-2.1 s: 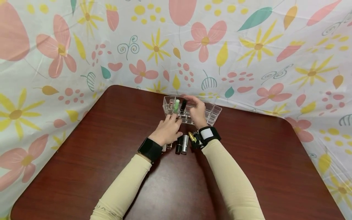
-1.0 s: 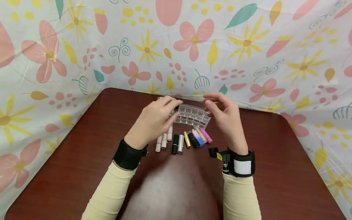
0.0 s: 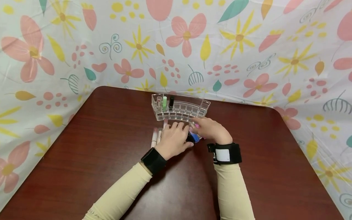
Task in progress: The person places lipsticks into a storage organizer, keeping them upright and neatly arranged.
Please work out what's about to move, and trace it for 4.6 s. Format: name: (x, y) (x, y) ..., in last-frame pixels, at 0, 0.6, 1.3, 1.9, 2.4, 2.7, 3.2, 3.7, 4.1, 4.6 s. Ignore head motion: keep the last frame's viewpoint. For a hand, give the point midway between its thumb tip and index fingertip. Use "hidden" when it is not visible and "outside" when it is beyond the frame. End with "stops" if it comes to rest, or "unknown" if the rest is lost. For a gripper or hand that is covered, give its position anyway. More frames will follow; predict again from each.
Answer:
black patterned lipstick: (190, 139) hidden hidden hidden hidden (194, 114) (189, 105) (188, 107) stops
left hand: (196, 136) (200, 140) (197, 140) (195, 138) (196, 131) (198, 116) (190, 108) stops
right hand: (196, 125) (193, 124) (187, 128) (185, 128) (189, 114) (200, 105) (201, 105) (197, 108) (198, 111) (198, 113)

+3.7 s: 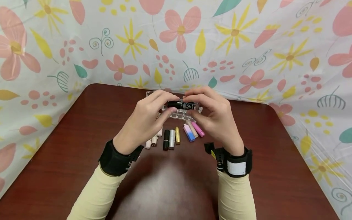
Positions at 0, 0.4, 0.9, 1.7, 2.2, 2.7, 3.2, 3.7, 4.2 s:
black patterned lipstick: (182, 105) (182, 107) (184, 107) (180, 106) (183, 109) (182, 112) (180, 111) (177, 110) (175, 113)
left hand: (183, 106) (184, 108) (183, 107) (180, 104) (190, 112) (194, 112) (190, 107) stops
right hand: (192, 106) (193, 109) (192, 111) (192, 109) (199, 104) (192, 100) (187, 103) (185, 105) (182, 105)

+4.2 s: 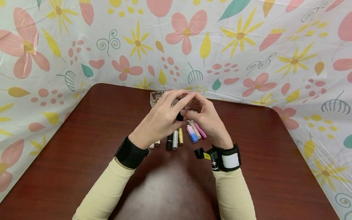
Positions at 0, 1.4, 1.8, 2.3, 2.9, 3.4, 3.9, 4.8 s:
black patterned lipstick: (180, 114) (179, 100) stops
left hand: (193, 108) (175, 122) (175, 123) (176, 124) (177, 125) (182, 117) (196, 122) (192, 118)
right hand: (187, 106) (184, 95) (182, 100) (183, 101) (184, 100) (190, 97) (197, 110) (204, 114)

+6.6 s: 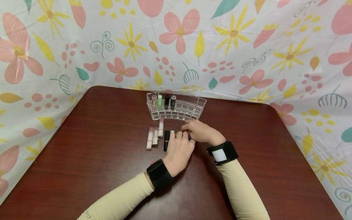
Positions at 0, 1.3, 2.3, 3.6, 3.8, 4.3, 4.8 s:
pink and blue gradient lipstick: hidden (195, 113) (183, 111) (180, 108) (180, 110) (177, 107) (175, 107)
left hand: (195, 140) (201, 120) (192, 108) (186, 105) (185, 106) (184, 107) (180, 107)
right hand: (188, 133) (207, 104) (189, 102) (187, 101) (186, 101) (188, 104) (188, 106)

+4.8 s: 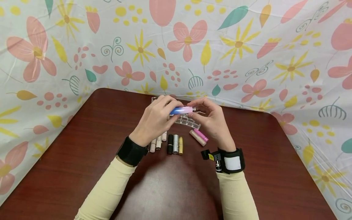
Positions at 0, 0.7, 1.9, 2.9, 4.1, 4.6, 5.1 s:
left hand: (186, 111) (184, 113) (177, 123) (173, 128) (173, 128) (177, 122) (186, 119)
right hand: (195, 110) (193, 113) (194, 102) (189, 102) (189, 104) (202, 101) (204, 108)

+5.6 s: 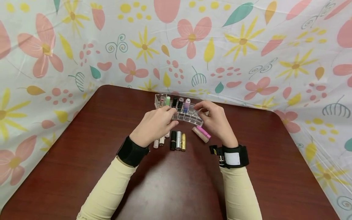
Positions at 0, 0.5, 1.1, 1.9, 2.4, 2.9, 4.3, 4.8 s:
long pale pink lipstick: (167, 134) hidden hidden hidden hidden hidden (196, 103) (191, 102)
left hand: (182, 119) (179, 131) (172, 132) (173, 135) (174, 137) (175, 130) (191, 104) (188, 100)
right hand: (202, 110) (185, 117) (174, 125) (172, 128) (173, 129) (178, 124) (210, 108) (206, 108)

